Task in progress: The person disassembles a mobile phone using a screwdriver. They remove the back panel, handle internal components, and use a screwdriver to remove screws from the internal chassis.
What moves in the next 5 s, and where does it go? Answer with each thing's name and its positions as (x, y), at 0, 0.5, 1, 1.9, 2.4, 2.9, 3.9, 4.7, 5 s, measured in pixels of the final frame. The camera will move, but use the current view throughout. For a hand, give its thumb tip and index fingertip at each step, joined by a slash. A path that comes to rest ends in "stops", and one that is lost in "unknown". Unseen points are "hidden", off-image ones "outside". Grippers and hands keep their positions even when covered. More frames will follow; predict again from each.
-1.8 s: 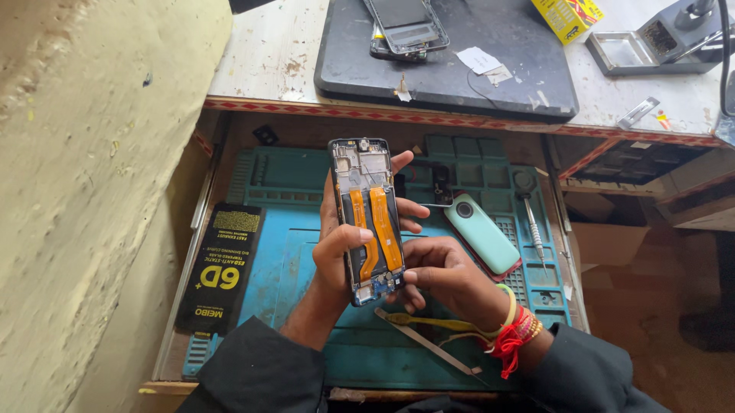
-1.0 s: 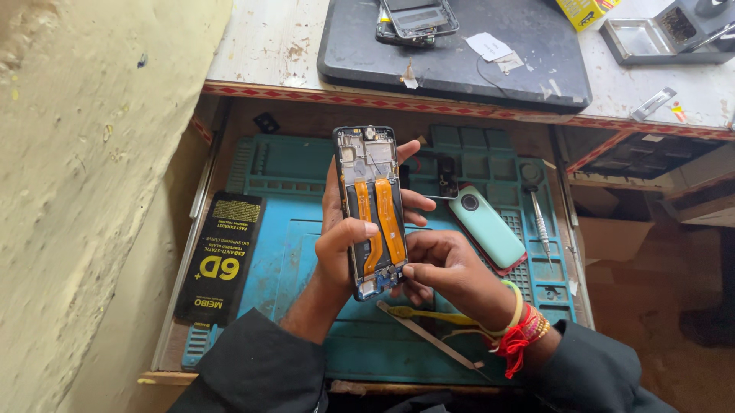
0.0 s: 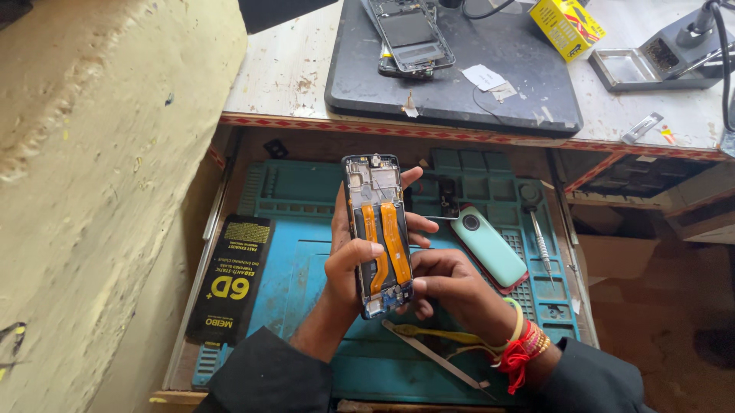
left hand: (373, 248)/(381, 160) (372, 248)/(379, 162) (362, 245)/(363, 157) (375, 251)/(372, 149) (365, 237)/(372, 147) (356, 232)/(372, 151) (354, 228)/(369, 147) (347, 225)/(366, 148) (346, 225)/(367, 146)
right hand: (417, 284)/(404, 286) (418, 289)/(405, 286) (420, 277)/(400, 269) (415, 288)/(394, 280) (415, 287)/(396, 272) (410, 288)/(394, 273) stops

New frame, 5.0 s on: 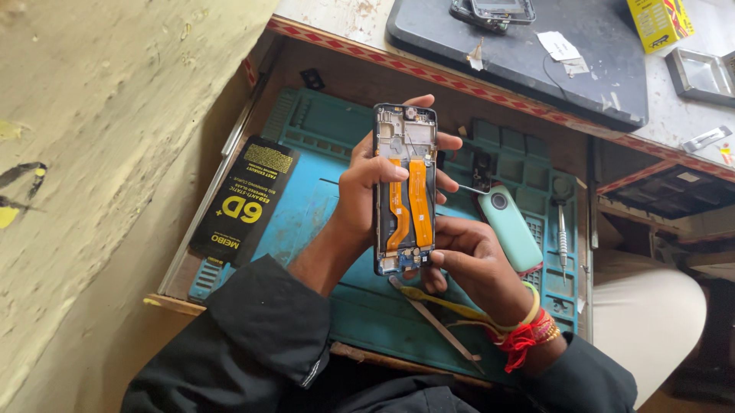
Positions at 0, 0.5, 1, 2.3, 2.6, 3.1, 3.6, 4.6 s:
phone chassis with orange flex cables: (405, 189) (404, 191) (405, 189) (402, 188) (401, 188) (402, 188) (399, 186) (373, 177)
left hand: (393, 173)/(429, 98) (393, 176)/(429, 100) (393, 179)/(433, 99) (388, 176)/(425, 97) (386, 176)/(423, 97) (386, 178)/(425, 97) (384, 176)/(421, 95) (358, 159)/(377, 81)
right hand: (432, 255)/(412, 239) (429, 257)/(411, 242) (426, 257)/(403, 238) (426, 253)/(405, 243) (425, 256)/(406, 243) (425, 255)/(403, 240) (426, 251)/(401, 236) (434, 243)/(425, 214)

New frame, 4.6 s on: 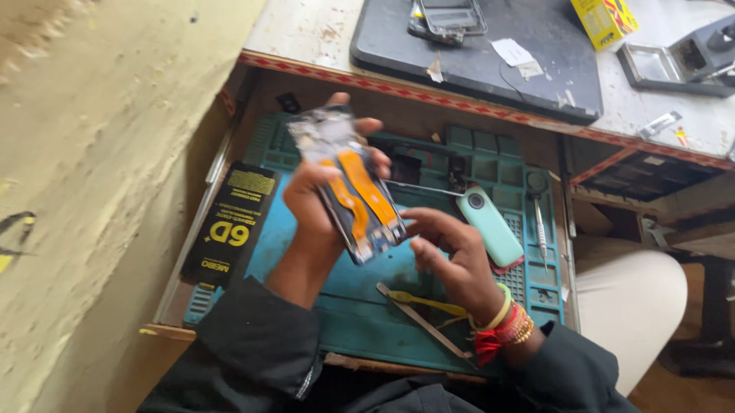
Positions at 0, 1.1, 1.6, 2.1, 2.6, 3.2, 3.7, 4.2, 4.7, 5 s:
phone chassis with orange flex cables: (347, 186) (325, 173) (372, 192) (339, 182) (337, 183) (341, 183) (346, 184) (353, 184) (361, 178) (363, 180)
blue-edged black phone back frame: (419, 168) (438, 149) (382, 181) (336, 178) (334, 179) (338, 180) (343, 182) (350, 182) (358, 178) (360, 179)
left hand: (329, 171)/(341, 95) (296, 154)/(314, 99) (317, 148)/(379, 127) (252, 152)/(312, 118) (260, 153)/(295, 110) (260, 151)/(316, 124) (321, 152)/(319, 119) (313, 142)/(331, 106) (336, 139)/(347, 106) (330, 139)/(348, 107)
right hand: (413, 243)/(403, 216) (492, 157)/(490, 155) (417, 197)/(415, 165) (386, 235)/(401, 173) (373, 257)/(386, 186) (380, 241)/(387, 187) (394, 237)/(390, 188) (401, 219)/(385, 208) (417, 197)/(394, 205) (435, 185)/(403, 199)

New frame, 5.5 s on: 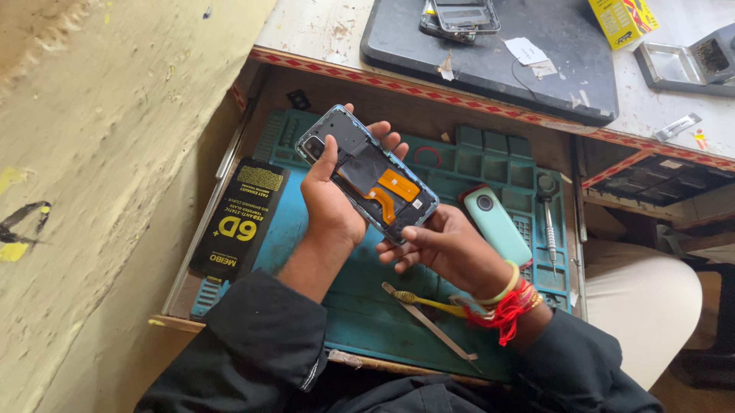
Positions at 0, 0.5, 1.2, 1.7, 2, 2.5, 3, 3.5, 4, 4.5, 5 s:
phone chassis with orange flex cables: (367, 177) (366, 181) (371, 186) (364, 183) (366, 182) (365, 183) (391, 208) (417, 213) (418, 219) (424, 208) (440, 195)
blue-edged black phone back frame: (367, 174) (367, 179) (371, 184) (365, 180) (366, 179) (366, 181) (391, 205) (418, 210) (418, 215) (424, 206) (440, 191)
left hand: (324, 134)/(349, 106) (332, 141)/(357, 113) (334, 143)/(359, 117) (320, 142)/(347, 114) (325, 143)/(352, 116) (305, 139)/(356, 118) (367, 144)/(377, 164) (409, 172)/(410, 175) (419, 167)/(421, 175) (408, 170)/(418, 176) (416, 180)/(423, 187)
right hand: (407, 229)/(388, 218) (435, 194)/(408, 203) (447, 193)/(388, 217) (402, 240)/(381, 222) (395, 243)/(380, 228) (405, 229)/(392, 205) (416, 224)/(417, 205) (443, 192)/(438, 172) (442, 183)/(438, 182) (457, 181)/(442, 180) (474, 172)/(458, 165)

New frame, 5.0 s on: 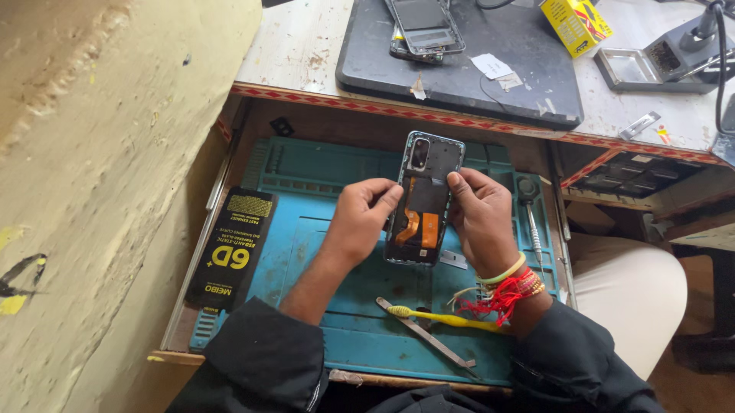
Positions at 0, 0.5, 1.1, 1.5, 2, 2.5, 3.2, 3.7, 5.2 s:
phone chassis with orange flex cables: (424, 201) (410, 188) (419, 167) (416, 166) (420, 172) (406, 163) (412, 152) (422, 146) (438, 131)
blue-edged black phone back frame: (424, 197) (410, 185) (419, 164) (416, 163) (420, 169) (406, 160) (412, 150) (422, 144) (438, 129)
left hand: (399, 188)/(407, 195) (384, 175)/(395, 179) (391, 182)/(396, 176) (384, 178)/(392, 170) (389, 181)/(395, 172) (376, 173)/(383, 165) (381, 176)/(393, 170) (390, 180)/(403, 169) (387, 178)/(405, 178)
right hand: (454, 176)/(438, 170) (450, 174)/(426, 178) (445, 181)/(424, 180) (440, 182)/(419, 181) (442, 182)/(421, 186) (429, 191)/(411, 196) (444, 184)/(413, 185) (450, 182)/(425, 183) (444, 190)/(440, 161)

